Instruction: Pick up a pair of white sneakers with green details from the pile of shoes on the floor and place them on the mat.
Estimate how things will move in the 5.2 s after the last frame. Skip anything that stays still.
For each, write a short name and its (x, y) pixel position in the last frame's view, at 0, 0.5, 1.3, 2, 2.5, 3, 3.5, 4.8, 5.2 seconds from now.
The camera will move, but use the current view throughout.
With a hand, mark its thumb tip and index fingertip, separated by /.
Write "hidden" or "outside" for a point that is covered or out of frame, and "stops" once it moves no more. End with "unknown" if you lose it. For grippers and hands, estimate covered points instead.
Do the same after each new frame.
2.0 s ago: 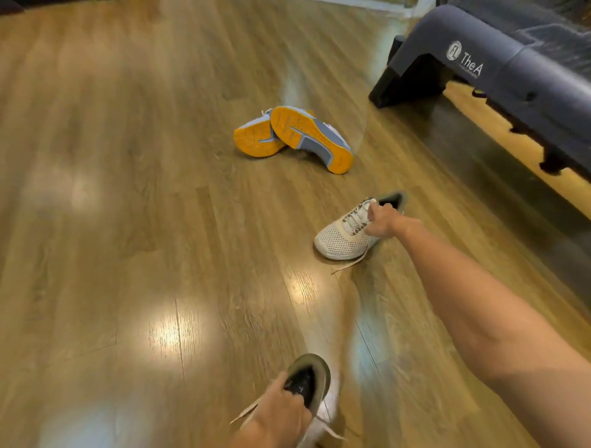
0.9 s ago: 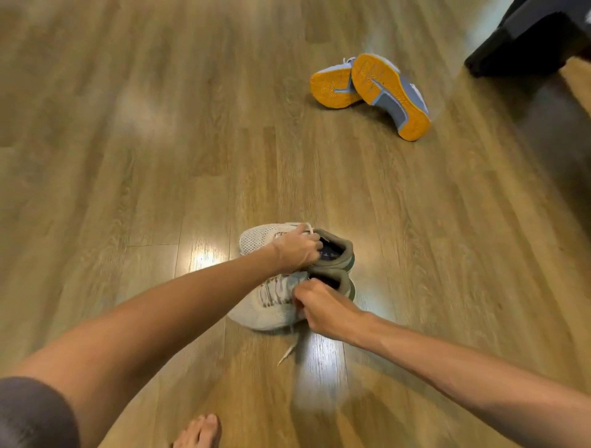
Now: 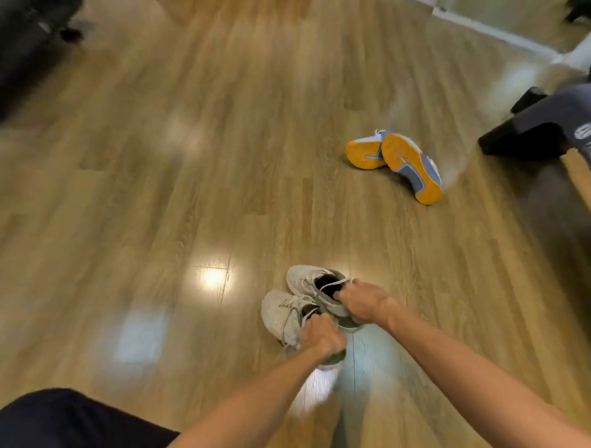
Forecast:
white sneaker with green heel: (295, 323) outside hidden hidden hidden hidden hidden hidden hidden

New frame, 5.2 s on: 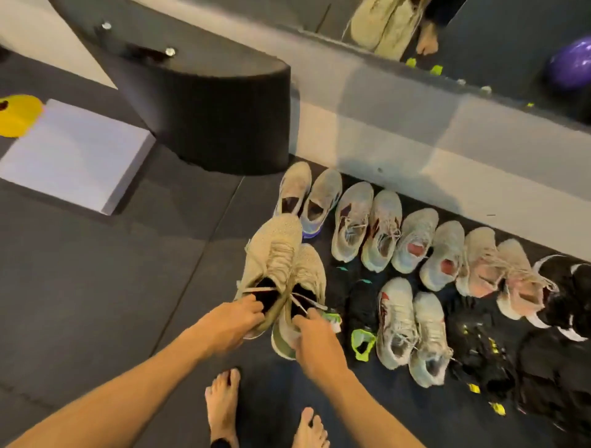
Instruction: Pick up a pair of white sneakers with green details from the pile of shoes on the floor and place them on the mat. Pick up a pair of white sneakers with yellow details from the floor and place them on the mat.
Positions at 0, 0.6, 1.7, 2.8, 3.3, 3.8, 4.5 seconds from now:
white sneaker with green heel: (270, 271) (258, 285) hidden hidden hidden hidden hidden
right hand: (304, 340)/(295, 330) (283, 340)/(287, 327) unknown

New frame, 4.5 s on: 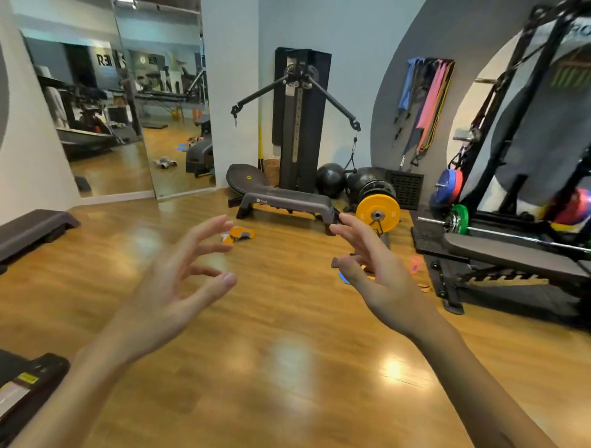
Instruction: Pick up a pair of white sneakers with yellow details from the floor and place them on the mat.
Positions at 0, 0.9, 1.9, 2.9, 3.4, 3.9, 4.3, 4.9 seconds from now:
left hand: (234, 275)/(230, 216) (233, 151)/(237, 133) (213, 144)/(221, 133) (229, 144)/(230, 139) (231, 142)/(230, 139) (227, 157)/(225, 157) (240, 197)/(238, 199) (253, 226)/(249, 229)
right hand: (338, 253)/(340, 211) (273, 141)/(282, 130) (255, 146)/(252, 135) (248, 141)/(245, 139) (241, 142)/(236, 140) (230, 164)/(222, 163) (227, 205)/(220, 207) (235, 229)/(228, 234)

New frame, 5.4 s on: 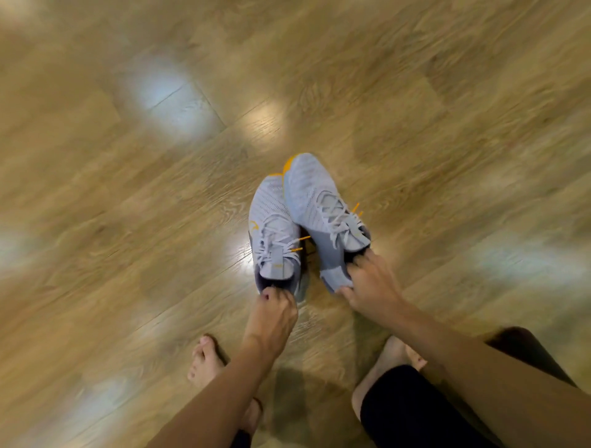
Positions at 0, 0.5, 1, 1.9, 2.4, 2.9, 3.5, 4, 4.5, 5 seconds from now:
white-grey sneaker with yellow sole: (276, 238) (276, 237) outside hidden hidden hidden hidden hidden hidden hidden
white-grey sneaker with yellow sole: (325, 220) (326, 222) (216, 47) hidden hidden hidden hidden hidden hidden hidden
left hand: (277, 309)/(284, 290) (293, 310)/(288, 288) (30, 254)/(25, 224) unknown
right hand: (338, 291)/(352, 275) (342, 316)/(338, 299) (238, 205)/(236, 188) unknown

